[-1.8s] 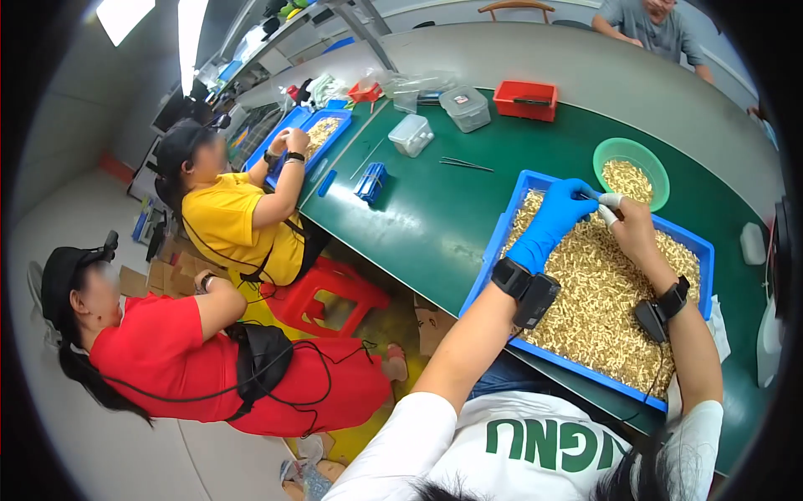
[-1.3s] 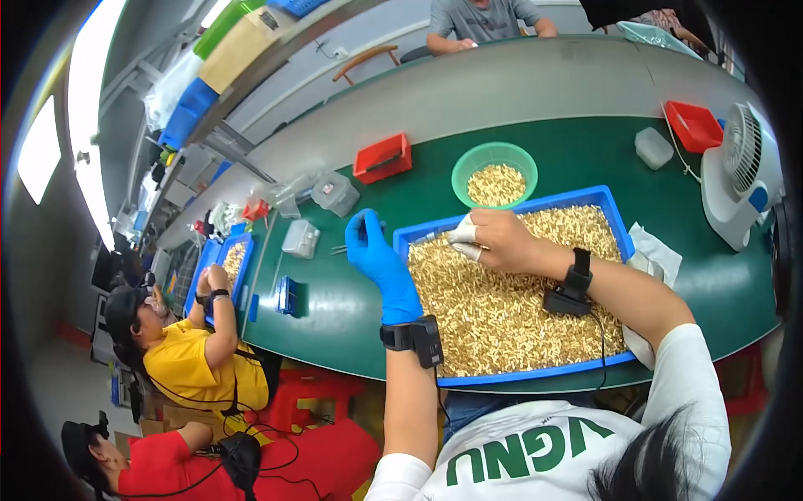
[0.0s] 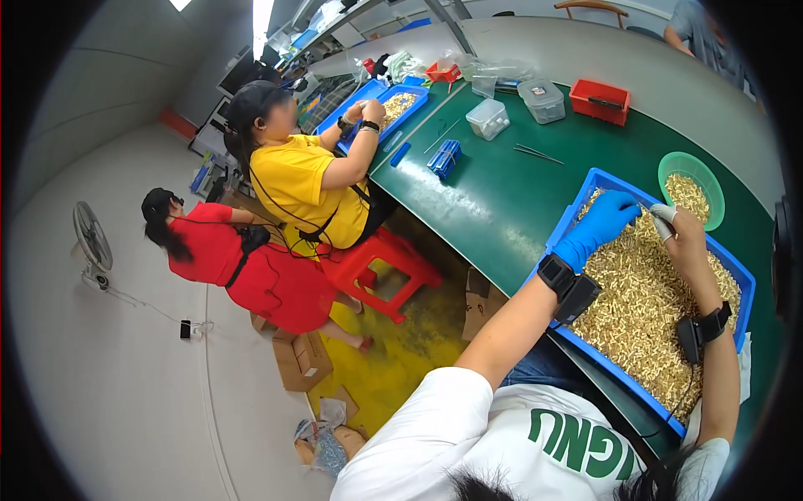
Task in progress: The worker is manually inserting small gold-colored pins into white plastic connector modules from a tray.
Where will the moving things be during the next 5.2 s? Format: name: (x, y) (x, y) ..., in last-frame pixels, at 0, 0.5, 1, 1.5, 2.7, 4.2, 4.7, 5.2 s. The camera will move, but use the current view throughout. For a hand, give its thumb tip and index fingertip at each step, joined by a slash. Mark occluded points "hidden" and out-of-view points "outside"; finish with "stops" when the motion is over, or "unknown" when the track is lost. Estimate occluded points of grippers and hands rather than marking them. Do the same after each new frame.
left hand: (638, 213)/(637, 213) (634, 204)/(640, 202) (635, 207)/(642, 207) (643, 219)/(645, 216) (623, 196)/(628, 190) (623, 197)/(627, 192) (624, 193)/(628, 185) (630, 208)/(633, 195)
right hand: (662, 221)/(661, 211) (659, 221)/(660, 212) (659, 223)/(660, 215) (665, 228)/(665, 221) (656, 224)/(656, 217) (656, 214)/(651, 210) (651, 222)/(651, 212) (653, 231)/(653, 225)

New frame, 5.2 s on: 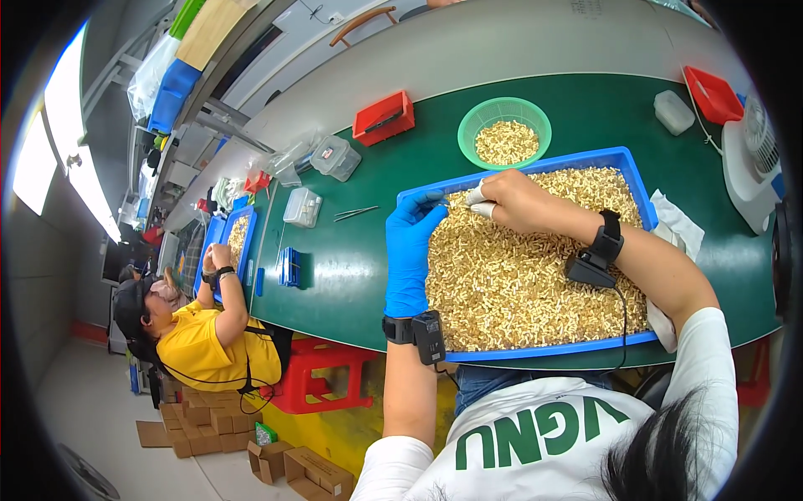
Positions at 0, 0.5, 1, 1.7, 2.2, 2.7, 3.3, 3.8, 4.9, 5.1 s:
thin metal pin tool: (444, 202) (447, 209) (451, 198) (458, 198) (469, 197) (429, 196) (475, 202) hidden (486, 215) (470, 204)
left hand: (443, 208)/(439, 195) (447, 215)/(442, 195) (444, 197)/(452, 201) (451, 198)/(456, 194) (460, 198)/(466, 198) (415, 199)/(428, 202) (468, 200)/(472, 204) (471, 217)/(467, 213) (477, 220)/(478, 211) (465, 207)/(470, 205)
right hand: (479, 209)/(477, 203) (484, 215)/(480, 213) (482, 202)/(477, 194) (478, 204)/(477, 201) (476, 201)/(476, 199) (493, 159)/(490, 153) (489, 203)/(485, 197) (493, 192)/(489, 186) (495, 215)/(492, 208) (482, 208)/(485, 207)

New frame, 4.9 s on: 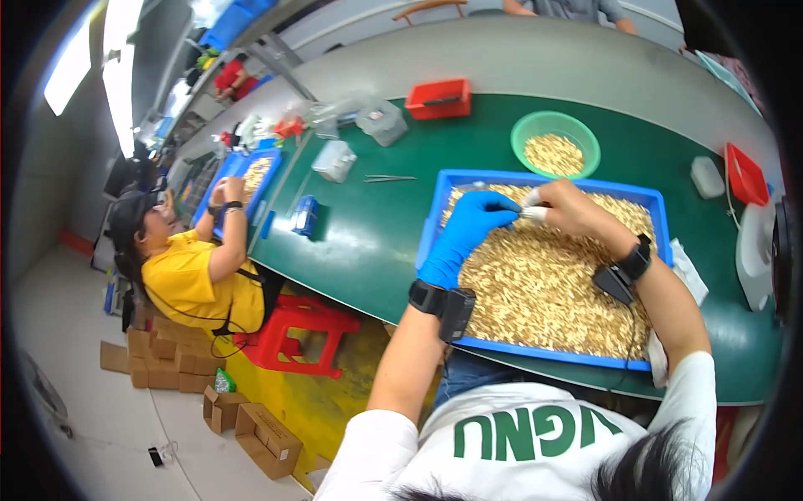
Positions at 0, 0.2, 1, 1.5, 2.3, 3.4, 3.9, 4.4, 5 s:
thin metal pin tool: (519, 212) (507, 198) (501, 189) (501, 186) (501, 181) hidden hidden hidden (482, 188)
left hand: (510, 214)/(512, 207) (503, 199)/(507, 198) (484, 181)/(490, 175) (459, 175)/(465, 168) (481, 178)/(489, 176) (483, 199)/(490, 191) (483, 188)/(483, 186) (480, 189)/(480, 184) (484, 197)/(487, 209)
right hand: (529, 214)/(527, 207) (518, 205)/(520, 204) (521, 201)/(519, 198) (488, 266)/(485, 258) (522, 189)/(517, 189) (498, 206)/(503, 206) (490, 197)/(489, 193) (494, 203)/(490, 188) (500, 214)/(498, 204)

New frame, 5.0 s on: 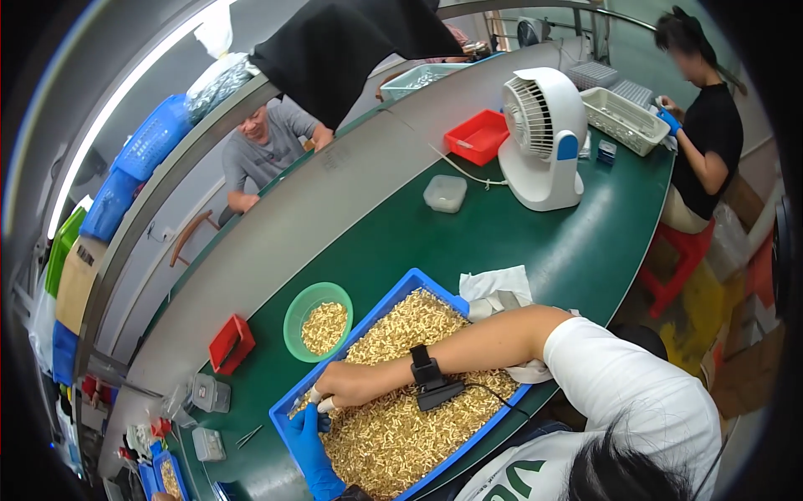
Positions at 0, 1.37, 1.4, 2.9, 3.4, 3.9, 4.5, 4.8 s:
left hand: (307, 406)/(318, 410) (284, 396)/(303, 401) (287, 395)/(306, 401) (299, 399)/(297, 392) (306, 396)/(301, 390) (306, 397)/(303, 391) (300, 394)/(312, 392) (302, 393)/(313, 393)
right hand: (325, 410)/(319, 403) (316, 340)/(305, 332) (315, 343)/(303, 335) (328, 382)/(319, 380) (331, 380)/(327, 380) (328, 386)/(322, 381) stops

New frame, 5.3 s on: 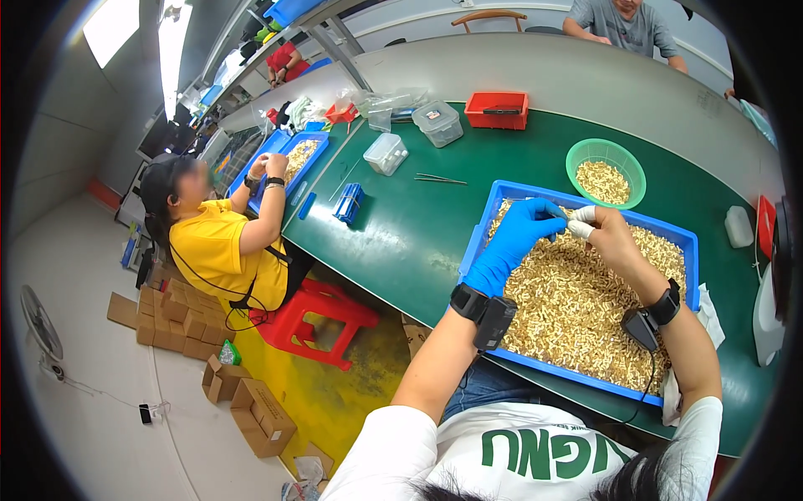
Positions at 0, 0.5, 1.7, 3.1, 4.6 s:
thin metal pin tool: (563, 214) (556, 204) (542, 204) (549, 205) (558, 207)
left hand: (564, 219)/(564, 220) (558, 211)/(558, 211) (542, 214)/(542, 207) (536, 207)/(540, 199) (549, 211)/(550, 208)
right hand: (571, 226)/(571, 225) (566, 221)/(566, 217) (570, 220)/(569, 207) (570, 218)/(565, 208) (568, 217)/(566, 217)

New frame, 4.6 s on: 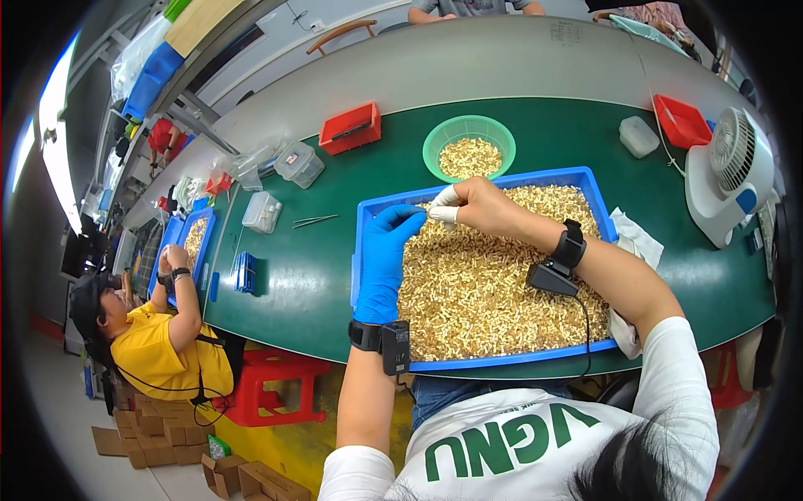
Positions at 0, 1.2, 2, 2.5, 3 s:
thin metal pin tool: (423, 208) (398, 208) (416, 206) (419, 208) (427, 210)
left hand: (415, 215)/(416, 212) (422, 234)/(417, 226) (411, 210)/(410, 201) (410, 211)/(409, 203) (421, 217)/(421, 207)

